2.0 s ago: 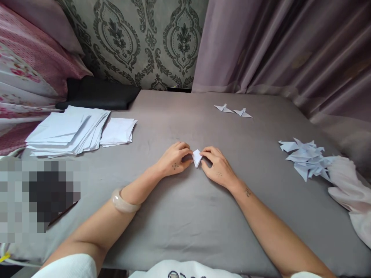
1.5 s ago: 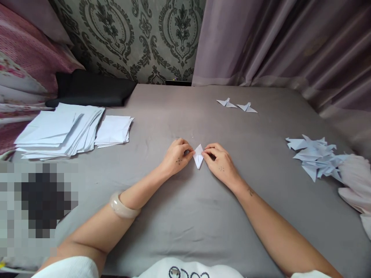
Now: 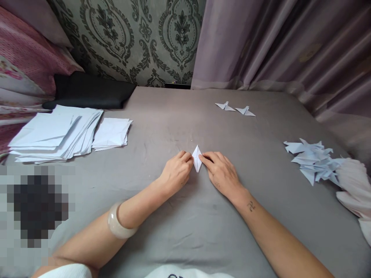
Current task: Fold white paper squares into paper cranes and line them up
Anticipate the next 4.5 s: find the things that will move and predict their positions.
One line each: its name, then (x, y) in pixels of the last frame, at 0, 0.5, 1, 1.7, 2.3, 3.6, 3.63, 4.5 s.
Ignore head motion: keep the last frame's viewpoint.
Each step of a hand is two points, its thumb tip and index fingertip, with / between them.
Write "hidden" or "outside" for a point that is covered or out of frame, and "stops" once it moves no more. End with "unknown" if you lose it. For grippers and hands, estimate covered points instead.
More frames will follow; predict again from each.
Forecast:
left hand: (188, 166)/(193, 167) (193, 158)/(192, 156) (196, 156)/(196, 158) (204, 158)/(197, 148) (194, 154)/(199, 155) (193, 156)/(192, 159) (193, 156)/(192, 159) (183, 163)/(196, 164)
right hand: (209, 164)/(197, 157) (212, 164)/(200, 159) (208, 160)/(206, 150) (206, 157)/(207, 154) (206, 156)/(203, 152) (203, 159)/(204, 163) (203, 159)/(204, 163) (210, 167)/(198, 160)

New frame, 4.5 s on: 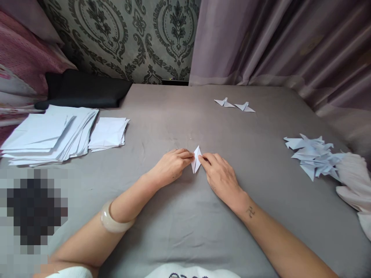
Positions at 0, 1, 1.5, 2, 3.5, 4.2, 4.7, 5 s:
white folded paper crane: (197, 160) (196, 159) (194, 157) (184, 153) (193, 165) (193, 163) (192, 162) (190, 162)
left hand: (182, 162)/(195, 162) (195, 157)/(193, 151) (195, 157)/(190, 155) (183, 156)/(182, 153) (186, 169)/(189, 162) (185, 166)/(189, 161) (186, 162)/(188, 160) (189, 164)/(188, 161)
right hand: (209, 166)/(197, 159) (202, 158)/(201, 153) (200, 158)/(200, 151) (198, 160)/(196, 152) (197, 163)/(191, 162) (195, 166)/(189, 162) (194, 163)/(189, 160) (192, 164)/(190, 161)

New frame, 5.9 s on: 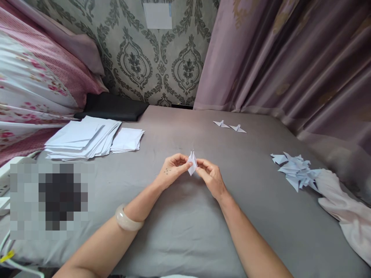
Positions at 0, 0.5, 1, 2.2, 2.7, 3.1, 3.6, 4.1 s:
white folded paper crane: (192, 164) (191, 165) (194, 169) (197, 174) (192, 165) stops
left hand: (193, 163)/(189, 164) (193, 163)/(190, 158) (197, 168)/(195, 168) (200, 172)/(197, 176) (192, 162)/(192, 168) (190, 165)/(190, 162) (186, 172)/(191, 166) (187, 165)/(189, 168)
right hand: (194, 168)/(190, 163) (194, 164)/(192, 162) (198, 161)/(198, 162) (200, 159)/(197, 166) (195, 163)/(192, 164) (196, 166)/(195, 164) (200, 170)/(193, 166) (197, 166)/(194, 166)

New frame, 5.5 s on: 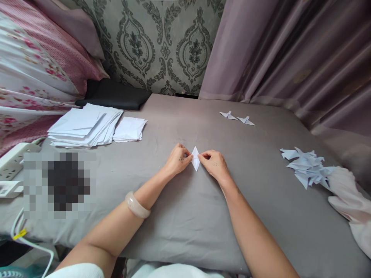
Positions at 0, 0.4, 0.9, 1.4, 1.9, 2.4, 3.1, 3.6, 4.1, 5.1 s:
white folded paper crane: (195, 158) (195, 159) (195, 159) (196, 159) (195, 159) (198, 161) (203, 152) (198, 154) stops
left hand: (191, 156)/(191, 158) (192, 157)/(190, 159) (191, 156)/(192, 155) (187, 161)/(199, 158) (189, 156)/(190, 158) (192, 159)/(192, 160) (206, 160)/(201, 154) (195, 156)/(198, 155) (193, 162)/(195, 163) (193, 158)/(191, 161)
right hand: (200, 156)/(200, 159) (199, 156)/(200, 159) (200, 156)/(201, 159) (203, 164)/(196, 159) (205, 164)/(197, 159) (208, 162)/(201, 159) (203, 155)/(203, 153) (205, 156)/(204, 148) (201, 163)/(198, 163) (201, 159)/(200, 161)

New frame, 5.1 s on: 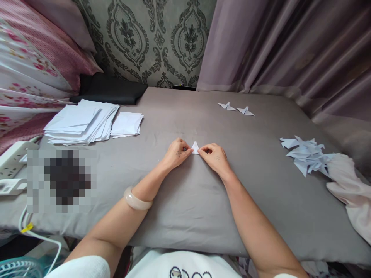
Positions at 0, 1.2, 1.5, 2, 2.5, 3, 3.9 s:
left hand: (192, 150)/(190, 153) (190, 150)/(192, 151) (191, 158)/(194, 157) (183, 156)/(193, 156) (186, 153)/(190, 150) (192, 155)/(196, 154) (193, 154)/(195, 146)
right hand: (200, 151)/(199, 153) (201, 152)/(201, 153) (200, 155)/(194, 154) (202, 157)/(195, 155) (201, 157)/(196, 155) (199, 157)/(198, 150) (208, 153)/(204, 146)

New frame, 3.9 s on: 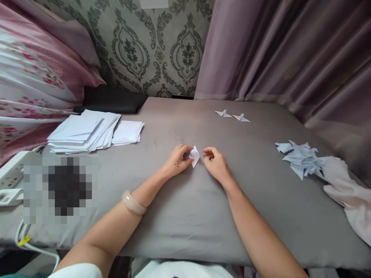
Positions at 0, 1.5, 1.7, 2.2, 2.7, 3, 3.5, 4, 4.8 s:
white folded paper crane: (195, 156) (195, 157) (195, 157) (194, 156) (195, 157) (195, 157) (195, 157) (193, 156) (187, 152)
left hand: (191, 160)/(194, 152) (195, 156)/(196, 156) (194, 156)/(197, 157) (195, 155)/(197, 156) (196, 155)/(197, 158) (197, 155)/(198, 158) (197, 155)/(197, 158) (193, 151)/(195, 154) (190, 155)/(188, 144)
right hand: (206, 159)/(202, 152) (202, 158)/(198, 156) (200, 157)/(196, 156) (197, 152)/(195, 155) (197, 153)/(197, 156) (198, 155)/(198, 156) (198, 155)/(199, 157) stops

